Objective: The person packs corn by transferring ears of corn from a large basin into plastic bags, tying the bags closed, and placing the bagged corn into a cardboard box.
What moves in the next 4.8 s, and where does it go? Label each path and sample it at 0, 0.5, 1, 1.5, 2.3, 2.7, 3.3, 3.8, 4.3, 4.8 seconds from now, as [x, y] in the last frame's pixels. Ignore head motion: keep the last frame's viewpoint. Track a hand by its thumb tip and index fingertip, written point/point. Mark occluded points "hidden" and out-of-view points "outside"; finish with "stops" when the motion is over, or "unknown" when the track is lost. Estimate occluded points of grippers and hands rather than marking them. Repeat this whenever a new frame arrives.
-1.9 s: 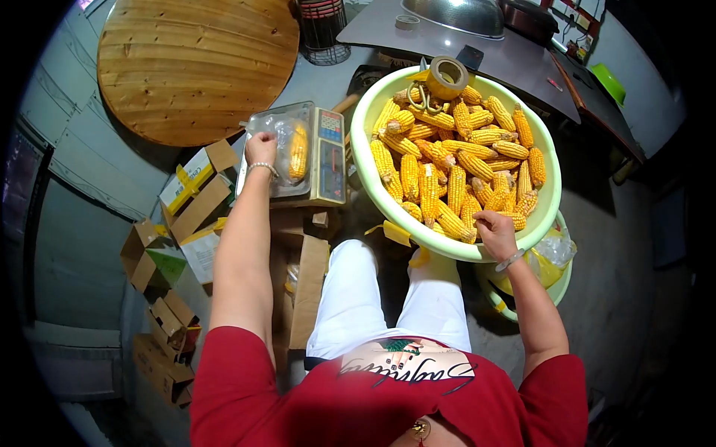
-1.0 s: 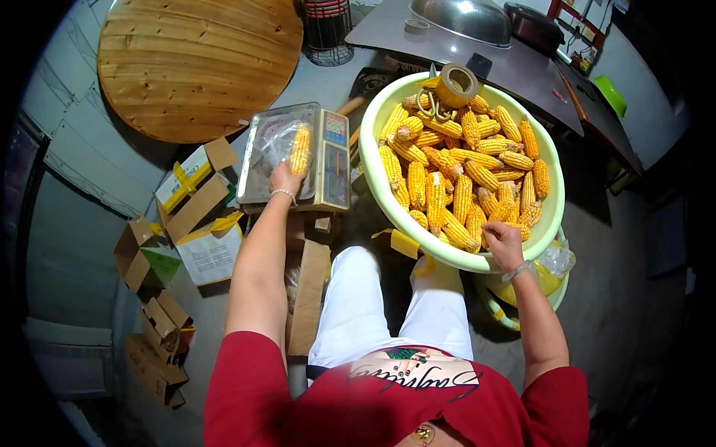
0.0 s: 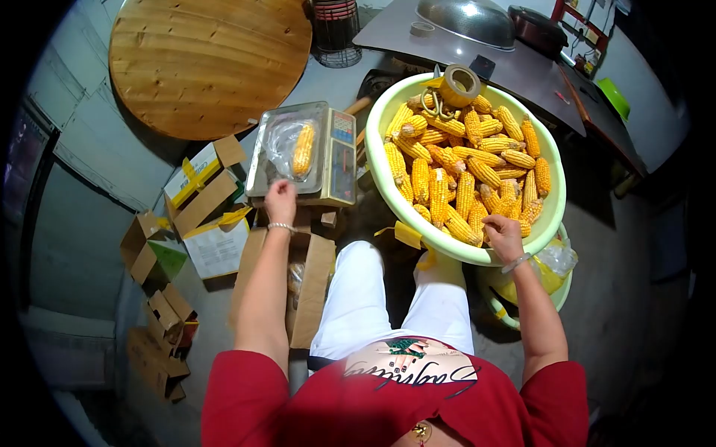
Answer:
left hand: [295, 186]/[289, 182] [370, 253]/[370, 257] [367, 254]/[367, 255] [366, 255]/[367, 256] [359, 251]/[361, 252] [314, 239]/[316, 240] [264, 192]/[263, 194] [256, 156]/[234, 163] [267, 127]/[248, 133] [273, 115]/[271, 122]

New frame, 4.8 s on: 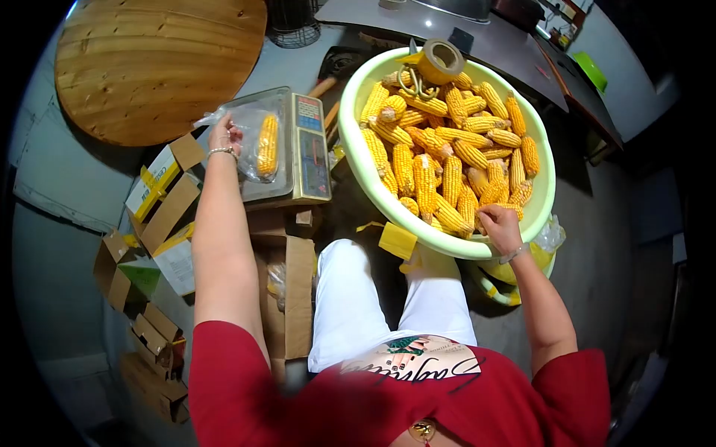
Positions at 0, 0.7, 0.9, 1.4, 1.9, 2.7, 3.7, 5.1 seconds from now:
clear plastic bag with corn: [257, 142] [245, 144] [244, 116] [427, 130] [482, 219] [465, 214] [467, 215] [450, 215]
left hand: [229, 110]/[227, 118] [225, 89]/[230, 89] [233, 59]/[240, 56] [459, 73]/[464, 79] [528, 206]/[523, 207] [496, 207]/[489, 198] [508, 190]/[508, 150] [444, 201]/[440, 201]
right hand: [481, 215]/[479, 213] [481, 215]/[478, 214] [482, 214]/[479, 213] [505, 204]/[503, 200] [500, 221]/[512, 183] [501, 217]/[486, 224] [492, 187]/[477, 198] [487, 215]/[483, 203]

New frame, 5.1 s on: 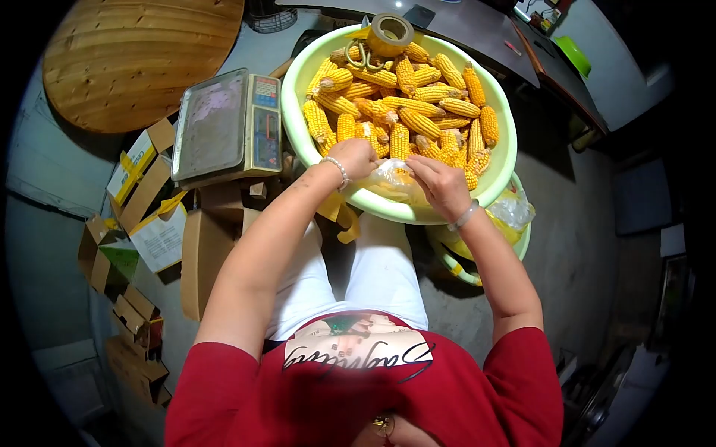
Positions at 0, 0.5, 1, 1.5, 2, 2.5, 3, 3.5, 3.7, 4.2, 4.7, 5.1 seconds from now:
clear plastic bag with corn: [394, 182] [401, 181] [407, 190] [404, 177] [402, 176] [405, 181] [369, 141] [199, 197] [206, 239] [232, 271] [239, 277] [243, 271]
left hand: [377, 163]/[374, 164] [391, 144]/[384, 145] [409, 177]/[401, 170] [416, 148]/[415, 152] [415, 148]/[416, 148] [427, 156]/[425, 158] [394, 101]/[398, 99] [178, 176]/[183, 167] [187, 227]/[189, 221] [216, 274]/[215, 271] [228, 282]/[226, 281] [238, 281]/[236, 281]
right hand: [416, 173]/[410, 161] [413, 157]/[410, 145] [410, 159]/[403, 162] [438, 163]/[431, 162] [435, 169]/[429, 168] [434, 171]/[429, 168] [442, 171]/[445, 153] [437, 173]/[434, 166] [434, 174]/[430, 169] [430, 176]/[426, 171] stops

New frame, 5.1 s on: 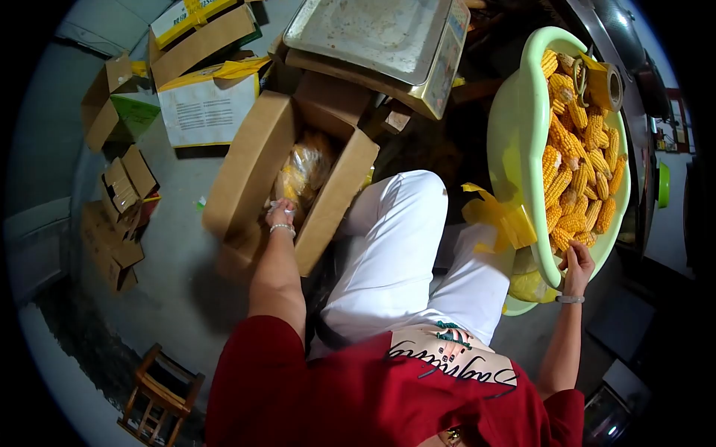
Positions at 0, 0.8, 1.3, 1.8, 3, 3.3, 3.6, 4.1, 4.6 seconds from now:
open brown cardboard box: [291, 179] [291, 179] [291, 179] [291, 179] [293, 182] [294, 184] [295, 186] [318, 201] [318, 201]
left hand: [285, 199]/[282, 198] [299, 209]/[294, 197] [291, 219]/[289, 217] [287, 224]/[286, 220] [311, 194]/[310, 191] [325, 216]/[321, 187] [315, 222]/[317, 199] [323, 209]/[319, 194] [432, 229]/[434, 224]
right hand: [571, 247]/[570, 242] [568, 247]/[567, 242] [567, 249]/[566, 243] [567, 248]/[565, 244] [567, 247]/[566, 244] [568, 249]/[567, 244] [571, 248]/[569, 244] [608, 285]/[607, 280] [566, 296]/[568, 292]

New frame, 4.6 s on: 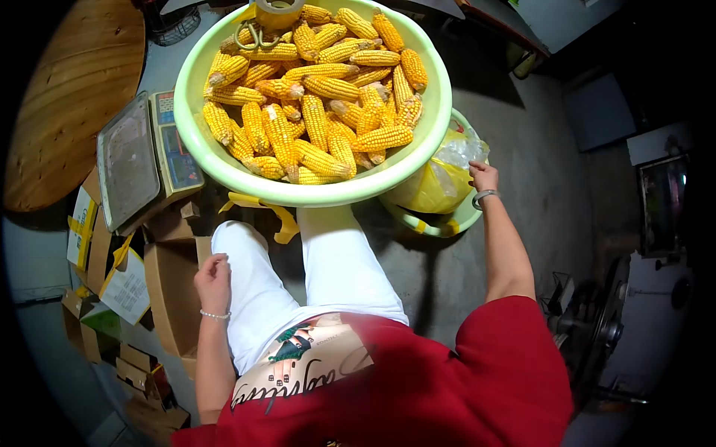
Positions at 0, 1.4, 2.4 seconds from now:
empty clear plastic bag: [468, 151] [485, 140] [250, 173]
left hand: [220, 261]/[221, 257] [218, 246]/[220, 243] [247, 190]/[255, 183]
right hand: [470, 165]/[470, 160] [524, 138]/[521, 132] [269, 215]/[263, 156]

